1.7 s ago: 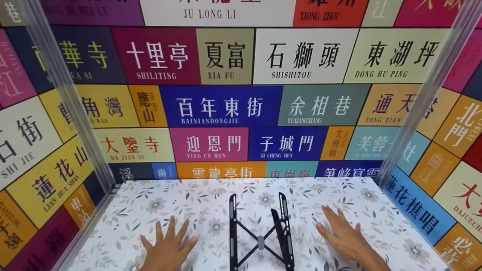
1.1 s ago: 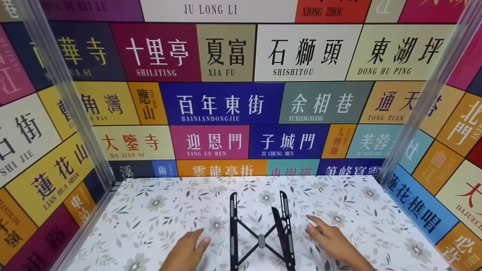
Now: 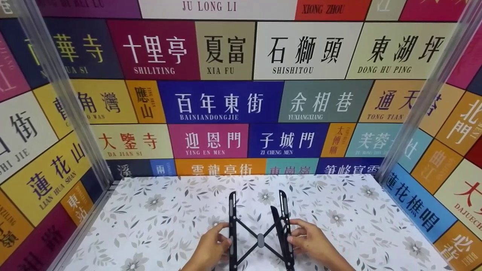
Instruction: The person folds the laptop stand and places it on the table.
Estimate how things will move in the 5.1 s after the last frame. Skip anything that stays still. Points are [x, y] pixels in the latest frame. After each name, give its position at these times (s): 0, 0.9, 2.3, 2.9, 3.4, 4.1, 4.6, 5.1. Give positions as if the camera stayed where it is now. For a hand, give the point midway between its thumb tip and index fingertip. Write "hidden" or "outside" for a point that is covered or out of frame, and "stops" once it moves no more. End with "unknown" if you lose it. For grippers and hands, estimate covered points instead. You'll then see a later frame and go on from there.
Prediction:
left hand: [237, 229] [238, 229] [240, 232] [242, 233] [247, 236] [250, 238] [253, 237] [256, 237]
right hand: [291, 226] [290, 228] [288, 232] [285, 234] [282, 237] [279, 239] [274, 239] [271, 238]

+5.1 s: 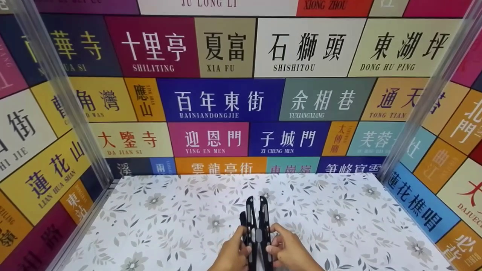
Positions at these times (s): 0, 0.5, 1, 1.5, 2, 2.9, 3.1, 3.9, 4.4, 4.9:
right hand: [271, 238] [269, 238] [266, 238] [266, 223] [258, 194] [255, 197] [256, 197] [261, 198] [263, 198] [264, 200]

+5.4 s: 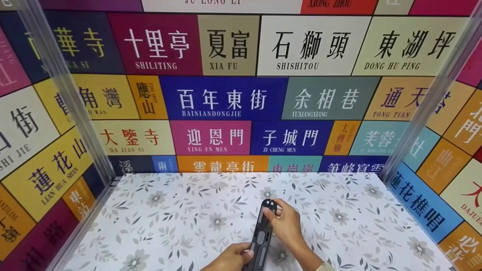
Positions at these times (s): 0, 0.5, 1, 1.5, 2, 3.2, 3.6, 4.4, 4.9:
left hand: [258, 245] [260, 246] [259, 246] [258, 244] [258, 243] [256, 240] [246, 243] [225, 257] [224, 255]
right hand: [269, 201] [272, 202] [274, 204] [277, 207] [279, 210] [281, 213] [288, 205] [279, 233] [278, 232]

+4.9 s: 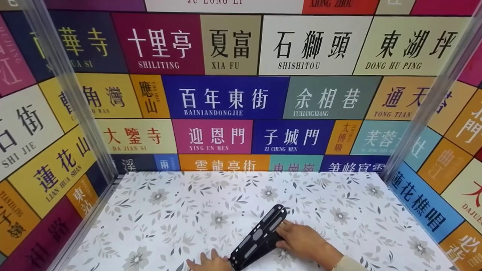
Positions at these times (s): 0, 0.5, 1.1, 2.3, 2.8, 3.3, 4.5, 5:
left hand: [225, 252] [226, 253] [229, 253] [229, 236] [229, 231] [241, 237] [247, 234] [248, 228]
right hand: [279, 230] [280, 231] [283, 233] [286, 249] [287, 253] [289, 248] [290, 259] [287, 268]

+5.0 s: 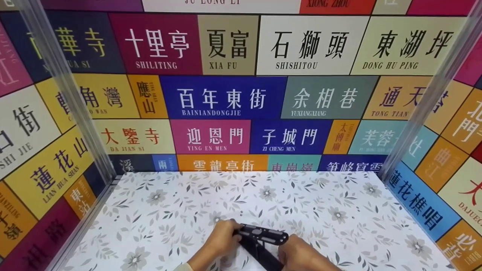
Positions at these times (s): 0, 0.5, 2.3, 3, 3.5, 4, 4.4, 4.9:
black folding laptop stand: [258, 234] [256, 233] [253, 233] [253, 232] [254, 230] [254, 233] [253, 236] [252, 246]
left hand: [246, 228] [249, 227] [249, 219] [245, 234] [247, 228] [253, 227] [253, 230] [251, 239]
right hand: [286, 267] [285, 265] [266, 269] [271, 231] [271, 224] [264, 226] [262, 229] [260, 238]

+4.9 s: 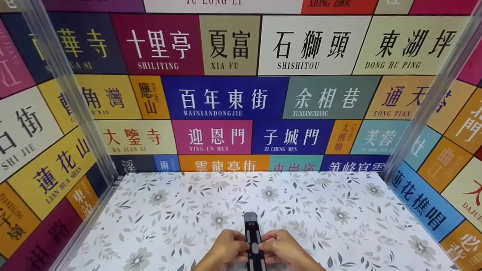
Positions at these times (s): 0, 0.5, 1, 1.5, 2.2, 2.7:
left hand: [253, 240] [252, 244] [251, 248] [260, 259] [264, 258] [267, 256]
right hand: [263, 239] [263, 244] [263, 248] [261, 256] [260, 258] [267, 259]

